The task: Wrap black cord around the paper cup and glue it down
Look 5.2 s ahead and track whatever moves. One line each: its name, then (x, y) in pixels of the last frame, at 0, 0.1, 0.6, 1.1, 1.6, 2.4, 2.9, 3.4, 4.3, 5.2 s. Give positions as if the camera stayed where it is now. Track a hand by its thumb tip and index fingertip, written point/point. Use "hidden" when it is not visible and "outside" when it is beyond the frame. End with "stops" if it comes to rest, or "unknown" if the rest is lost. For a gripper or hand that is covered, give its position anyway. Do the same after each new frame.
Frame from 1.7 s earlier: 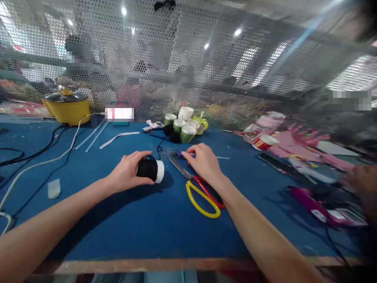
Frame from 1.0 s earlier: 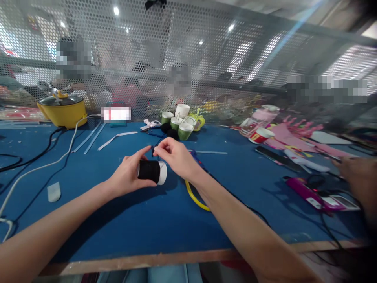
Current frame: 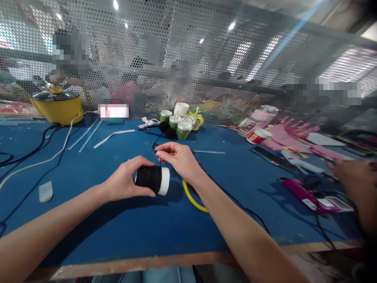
paper cup wrapped in black cord: (153, 179) (153, 179) (152, 176) (149, 172) (147, 167) (146, 170) (148, 172) (146, 171) stops
blue hot glue gun: (191, 154) (191, 154) (191, 154) (191, 154) (191, 154) (186, 153) (184, 153) (184, 145) (183, 163) (184, 164)
black cord: (159, 159) (159, 159) (156, 155) (156, 151) (156, 147) stops
left hand: (156, 193)/(154, 167) (156, 194)/(154, 167) (156, 187)/(152, 164) (154, 178)/(150, 163) (151, 175)/(148, 157) (148, 180)/(150, 160) (146, 184)/(150, 164) (141, 180)/(149, 163) stops
right hand: (157, 153)/(156, 150) (157, 154)/(155, 151) (155, 158)/(154, 155) (159, 162)/(154, 158) (160, 158)/(159, 159) (171, 140)/(168, 148) (189, 162)/(189, 159) (180, 159)/(181, 154) (179, 171)/(192, 180) (180, 173)/(191, 182)

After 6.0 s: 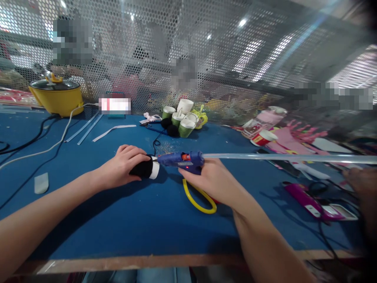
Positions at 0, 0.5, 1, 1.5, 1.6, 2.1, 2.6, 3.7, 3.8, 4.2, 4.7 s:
blue hot glue gun: (186, 160) (186, 159) (185, 158) (185, 163) (185, 164) (185, 163) (184, 166) (188, 149) (195, 155) stops
left hand: (140, 175)/(149, 160) (141, 175)/(150, 161) (141, 175)/(150, 162) (140, 175)/(148, 160) (139, 175)/(149, 160) (140, 175)/(149, 160) (139, 175)/(148, 160) (140, 179)/(151, 152) (140, 178)/(151, 151) (141, 178)/(158, 154) (142, 182)/(157, 152)
right hand: (181, 169)/(192, 178) (181, 167)/(189, 176) (181, 166)/(189, 177) (182, 171)/(197, 184) (182, 173)/(197, 185) (182, 172)/(197, 183) (181, 174)/(197, 187) (189, 150)/(195, 156) (186, 147)/(188, 154) (155, 155)/(155, 162) (172, 140)/(172, 146)

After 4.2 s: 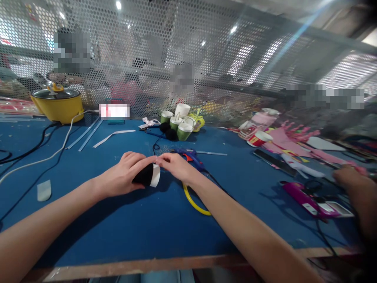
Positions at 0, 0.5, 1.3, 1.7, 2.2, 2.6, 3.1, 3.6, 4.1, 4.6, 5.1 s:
paper cup wrapped in black cord: (147, 175) (147, 176) (147, 179) (147, 178) (149, 184) (151, 186) (152, 185) (152, 182) (153, 181) (148, 172) (146, 168)
black cord: (156, 147) (156, 147) (159, 159) (162, 158) (161, 161) (159, 162) (156, 160) (155, 161) (155, 161) (157, 150) (157, 150)
left hand: (142, 183)/(157, 159) (143, 187)/(157, 157) (147, 190)/(151, 166) (149, 190)/(150, 169) (150, 199)/(154, 172) (153, 202)/(156, 174) (154, 201)/(158, 173) (153, 195)/(156, 171) (153, 191)/(156, 172) (153, 184)/(150, 162) (150, 179)/(146, 161)
right hand: (154, 159)/(155, 166) (170, 144)/(170, 150) (158, 154)/(161, 157) (162, 152)/(164, 157) (160, 154)/(163, 159) (157, 158)/(161, 161) (156, 160)/(159, 164) (156, 162)/(159, 167) (155, 164)/(158, 167) (162, 151)/(164, 162) (154, 166)/(156, 172)

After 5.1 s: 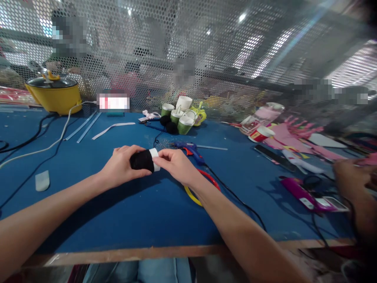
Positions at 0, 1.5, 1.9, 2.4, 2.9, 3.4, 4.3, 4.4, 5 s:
paper cup wrapped in black cord: (145, 160) (151, 163) (155, 168) (152, 153) (149, 158) (150, 165) (149, 166) (148, 166) (147, 164)
blue hot glue gun: (189, 149) (189, 149) (189, 149) (189, 149) (189, 149) (184, 146) (190, 136) (191, 136) (189, 147)
black cord: (156, 142) (156, 142) (145, 150) (157, 141) stops
left hand: (149, 171)/(145, 153) (147, 134)/(146, 134) (145, 146)/(142, 148) (134, 132)/(135, 130) (145, 171)/(152, 150) (146, 181)/(148, 159) (143, 177)/(148, 158) stops
right hand: (154, 158)/(155, 165) (165, 160)/(164, 166) (167, 163)/(166, 169) (167, 154)/(167, 159) (158, 154)/(159, 161) (189, 144)/(190, 146) (185, 153)/(187, 149) (184, 154)/(183, 149) (183, 161)/(188, 165)

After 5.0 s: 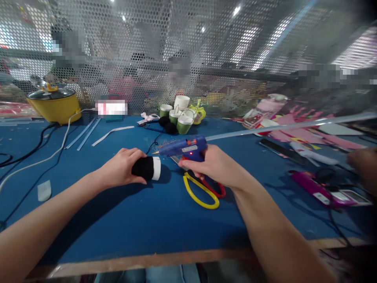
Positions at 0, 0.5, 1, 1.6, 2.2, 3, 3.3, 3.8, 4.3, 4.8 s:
blue hot glue gun: (187, 148) (186, 158) (186, 160) (186, 162) (187, 162) (186, 165) (186, 159) (183, 155) (183, 153) (186, 159)
right hand: (182, 162)/(187, 166) (181, 167)/(204, 174) (182, 169)/(203, 178) (183, 170)/(200, 180) (184, 169)/(204, 178) (185, 173)/(204, 183) (184, 167)/(205, 177) (182, 162)/(203, 173) (181, 162)/(201, 169) (184, 169)/(204, 177)

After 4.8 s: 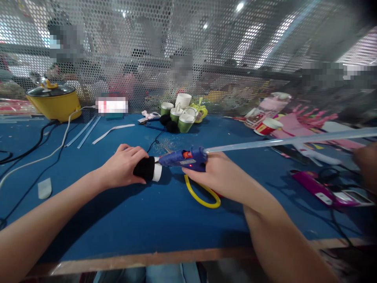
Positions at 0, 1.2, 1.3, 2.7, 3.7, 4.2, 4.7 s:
paper cup wrapped in black cord: (148, 168) (147, 169) (147, 169) (153, 172) (156, 178) (157, 177) (158, 173)
blue hot glue gun: (188, 158) (185, 153) (185, 153) (201, 146) stops
black cord: (154, 142) (154, 142) (154, 142) (154, 142) (163, 153) stops
left hand: (144, 180)/(148, 160) (143, 181)/(147, 161) (143, 181)/(146, 161) (145, 181)/(161, 155) (154, 194)/(156, 167) (154, 193)/(157, 166) (156, 186)/(159, 163)
right hand: (185, 168)/(206, 177) (182, 162)/(200, 170) (181, 161)/(200, 169) (150, 167)/(157, 163) (164, 151)/(163, 147) (163, 153)/(163, 150) (162, 155)/(164, 152)

